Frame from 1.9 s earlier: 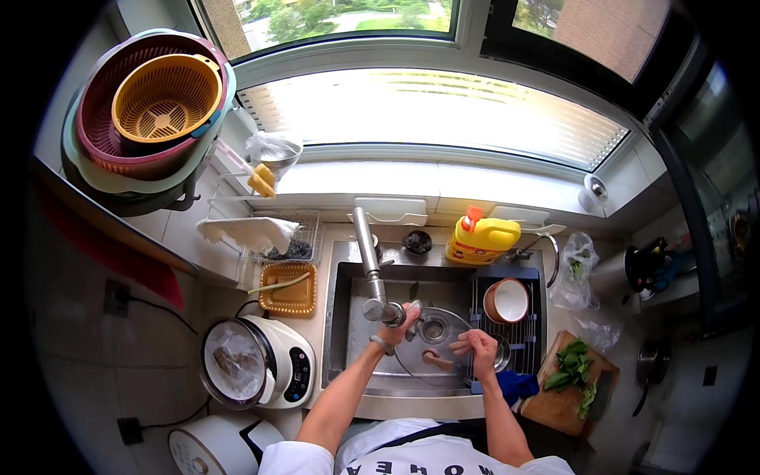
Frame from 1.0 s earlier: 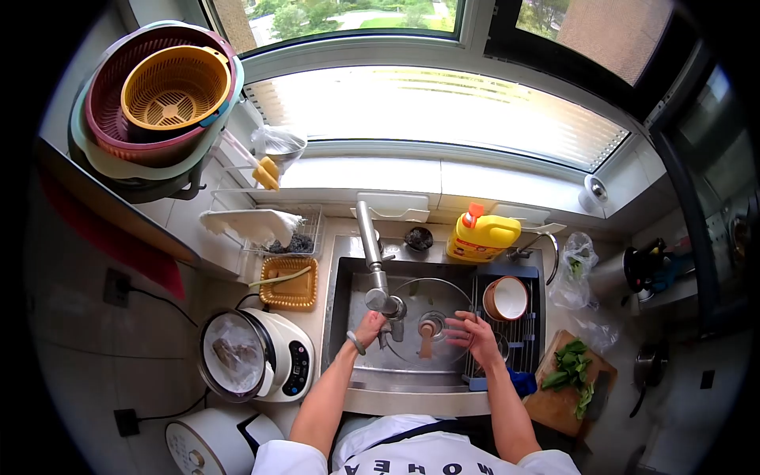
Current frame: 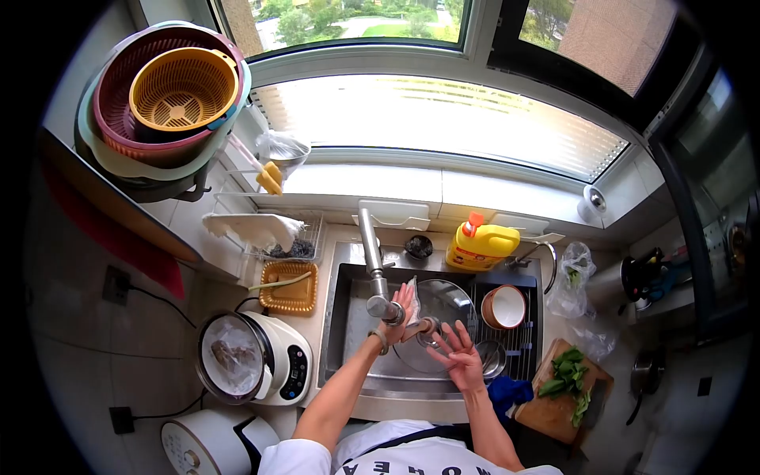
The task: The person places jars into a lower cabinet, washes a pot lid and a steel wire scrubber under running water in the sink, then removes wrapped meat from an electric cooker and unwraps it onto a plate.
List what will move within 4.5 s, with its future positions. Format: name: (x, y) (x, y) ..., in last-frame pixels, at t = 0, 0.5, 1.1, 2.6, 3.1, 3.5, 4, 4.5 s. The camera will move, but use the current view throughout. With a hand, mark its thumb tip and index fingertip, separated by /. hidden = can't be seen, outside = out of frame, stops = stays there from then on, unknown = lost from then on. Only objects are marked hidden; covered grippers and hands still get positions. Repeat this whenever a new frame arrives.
glass pot lid: (435, 325) (429, 323) (442, 338) (455, 330) (445, 315) (425, 320) (403, 335) (412, 334)
gray dishcloth: (411, 303) (443, 333) (435, 309) (429, 306) (458, 321) (413, 307) (372, 340) (380, 335)
left hand: (413, 311)/(416, 288) (452, 350)/(454, 326) (442, 312)/(442, 287) (439, 329)/(447, 303) (467, 338)/(463, 310) (421, 301)/(425, 302) (370, 329)/(372, 329) (400, 333)/(396, 316)
right hand: (452, 357)/(457, 322) (462, 335)/(450, 322) (485, 340)/(465, 328) (499, 331)/(477, 323) (480, 331)/(465, 318) (429, 344)/(431, 327) (436, 338)/(452, 318) (440, 348)/(441, 334)

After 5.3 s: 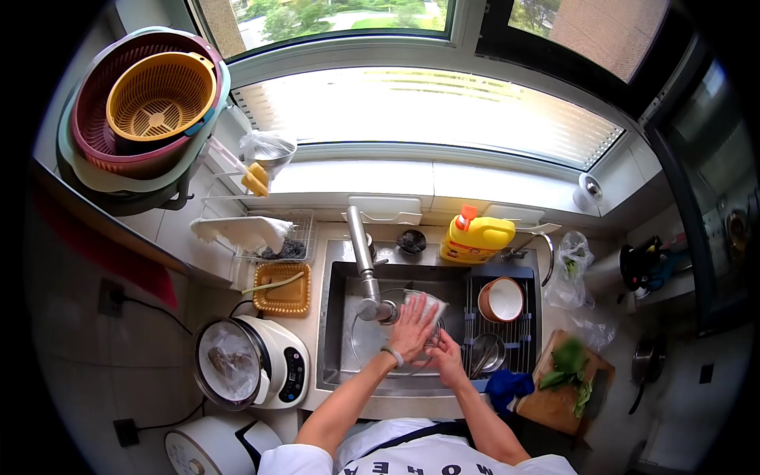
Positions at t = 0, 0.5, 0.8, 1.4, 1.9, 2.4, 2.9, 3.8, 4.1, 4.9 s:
glass pot lid: (394, 332) (399, 329) (423, 319) (419, 324) (407, 333) (422, 326) (421, 333) (422, 329) (407, 334) (400, 323)
gray dishcloth: (425, 309) (422, 305) (406, 331) (410, 311) (413, 298) (395, 322) (394, 340) (398, 321) (396, 286) hidden
left hand: (430, 328)/(436, 304) (429, 326)/(436, 303) (408, 343)/(417, 321) (415, 332)/(424, 310) (420, 319)/(429, 296) (398, 333)/(402, 310) (382, 354)/(403, 341) (395, 326)/(399, 312) (385, 284)/(385, 278) (394, 304)/(377, 282)
right hand: (429, 351)/(428, 327) (435, 350)/(436, 322) (453, 342)/(456, 314) (452, 345)/(453, 316) (446, 352)/(447, 323) (458, 346)/(459, 315) (464, 334)/(454, 320) (450, 334)/(443, 330) (423, 331)/(422, 321) (418, 328)/(419, 314)

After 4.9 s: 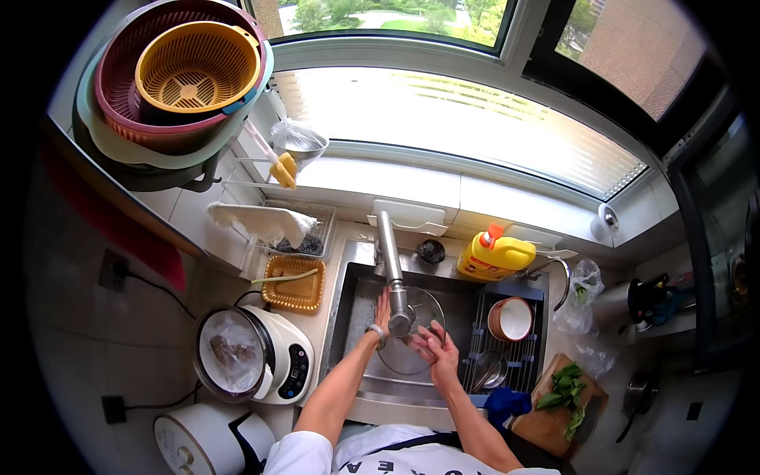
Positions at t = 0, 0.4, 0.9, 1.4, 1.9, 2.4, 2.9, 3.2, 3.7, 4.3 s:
glass pot lid: (411, 331) (422, 321) (410, 335) (419, 330) (402, 320) (413, 322) (422, 327) (430, 323) (422, 326) (418, 341)
gray dishcloth: hidden hidden hidden (394, 339) (378, 350) (386, 342) (386, 333) (426, 333) (410, 332) (393, 350)
left hand: (405, 311)/(391, 287) (413, 349)/(411, 331) (443, 303)/(433, 291) (396, 332)/(393, 322) (372, 325)/(372, 326) (381, 320)/(386, 317) (390, 329)/(387, 329) (435, 348)/(437, 330) (422, 300)/(414, 293) (386, 342)/(385, 333)
right hand: (431, 340)/(433, 325) (448, 326)/(445, 316) (441, 340)/(435, 332) (439, 299)/(435, 302) (386, 346)/(381, 330) (438, 337)/(447, 323) (445, 341)/(444, 329) (439, 342)/(444, 324) (431, 361)/(427, 334) (408, 315)/(417, 293)

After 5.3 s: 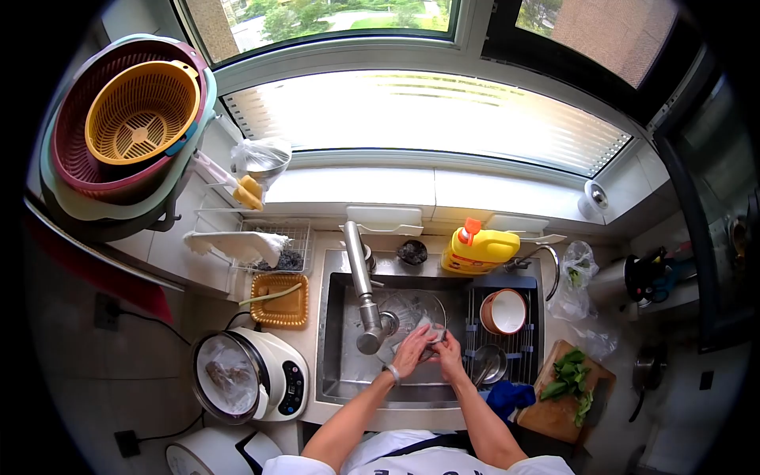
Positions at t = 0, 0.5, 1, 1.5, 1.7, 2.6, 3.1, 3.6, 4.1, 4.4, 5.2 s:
glass pot lid: (408, 327) (396, 337) (394, 340) (393, 340) (404, 327) (388, 333) (391, 333) (402, 337) (414, 328) (398, 334) (382, 330)
gray dishcloth: (431, 334) (417, 312) (406, 306) (400, 306) (419, 340) (375, 351) (361, 353) (394, 313) (398, 328) (417, 312) (365, 356)
left hand: (427, 346)/(434, 331) (420, 333)/(424, 313) (416, 325)/(418, 305) (411, 328)/(412, 307) (421, 357)/(427, 336) (379, 340)/(374, 337) (362, 337)/(359, 327) (406, 327)/(402, 312) (403, 346)/(401, 331) (425, 340)/(426, 317) (351, 337)/(355, 329)
right hand: (433, 345)/(433, 327) (424, 351)/(424, 331) (425, 354)/(424, 331) (424, 357)/(422, 332) (436, 347)/(433, 327) (382, 309)/(402, 295) (426, 340)/(434, 320) (440, 336)/(434, 329) (455, 328)/(449, 321) (436, 331)/(433, 324) (384, 363)/(378, 347)

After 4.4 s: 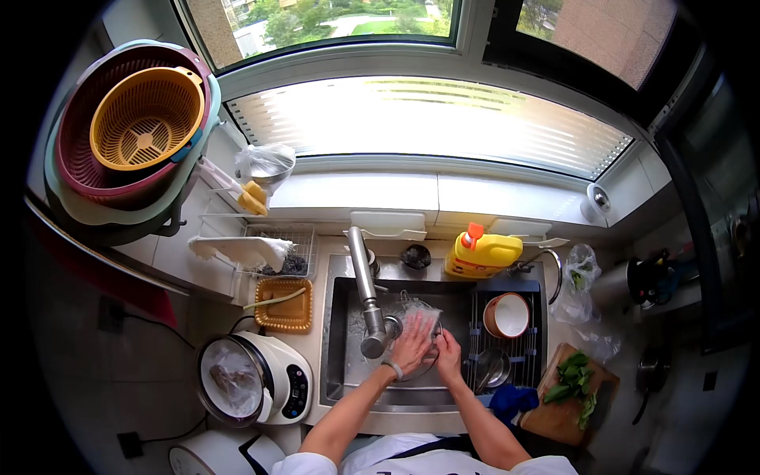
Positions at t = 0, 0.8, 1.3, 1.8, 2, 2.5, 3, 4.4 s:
glass pot lid: (401, 338) (386, 334) (403, 334) (414, 338) (418, 338) (426, 332) (414, 357) (427, 326)
gray dishcloth: (420, 316) (369, 360) (373, 353) (430, 313) (437, 329) (395, 346) (400, 329) (415, 353)
left hand: (429, 344)/(429, 321) (355, 341)/(359, 333) (370, 328)/(369, 324) (437, 336)/(437, 315) (442, 357)/(445, 335) (394, 353)/(396, 339) (396, 331)/(401, 320) (422, 354)/(414, 337)
right hand: (440, 335)/(437, 328) (388, 367)/(382, 352) (440, 346)/(435, 335) (442, 347)/(442, 334) (446, 347)/(446, 337) (460, 341)/(457, 333) (450, 335)/(440, 334) (460, 328)/(453, 321)

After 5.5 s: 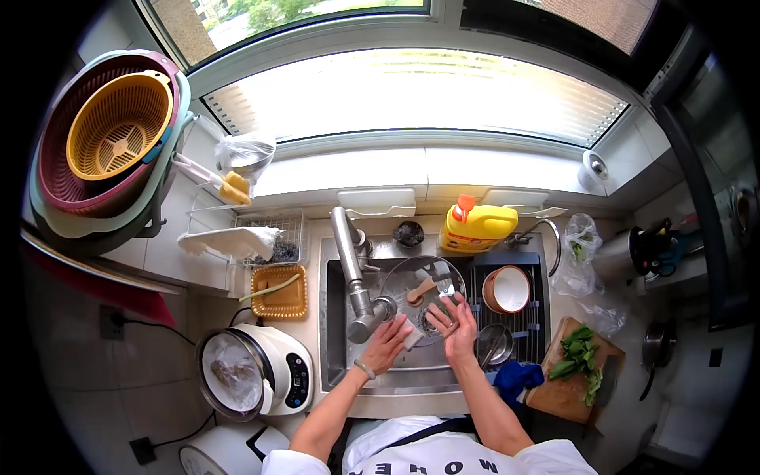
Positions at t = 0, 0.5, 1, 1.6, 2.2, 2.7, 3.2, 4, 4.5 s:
glass pot lid: (423, 298) (418, 303) (422, 307) (414, 334) (394, 315) (435, 327) (462, 334) (451, 336) hidden
gray dishcloth: (405, 334) (435, 300) (441, 323) (407, 299) (374, 339) (386, 334) (390, 322) (373, 336) (359, 330)
left hand: (405, 347)/(415, 329) (445, 317)/(443, 292) (443, 343)/(446, 317) (411, 300)/(409, 296) (375, 328)/(371, 319) (382, 310)/(383, 308) (387, 306)/(388, 305) (369, 312)/(372, 304) (354, 311)/(361, 308)
right hand: (462, 304)/(454, 295) (456, 310)/(449, 299) (465, 313)/(457, 304) (443, 304)/(433, 306) (417, 290)/(420, 274) (473, 316)/(470, 314) (487, 328)/(487, 325) (474, 329)/(475, 325) unknown

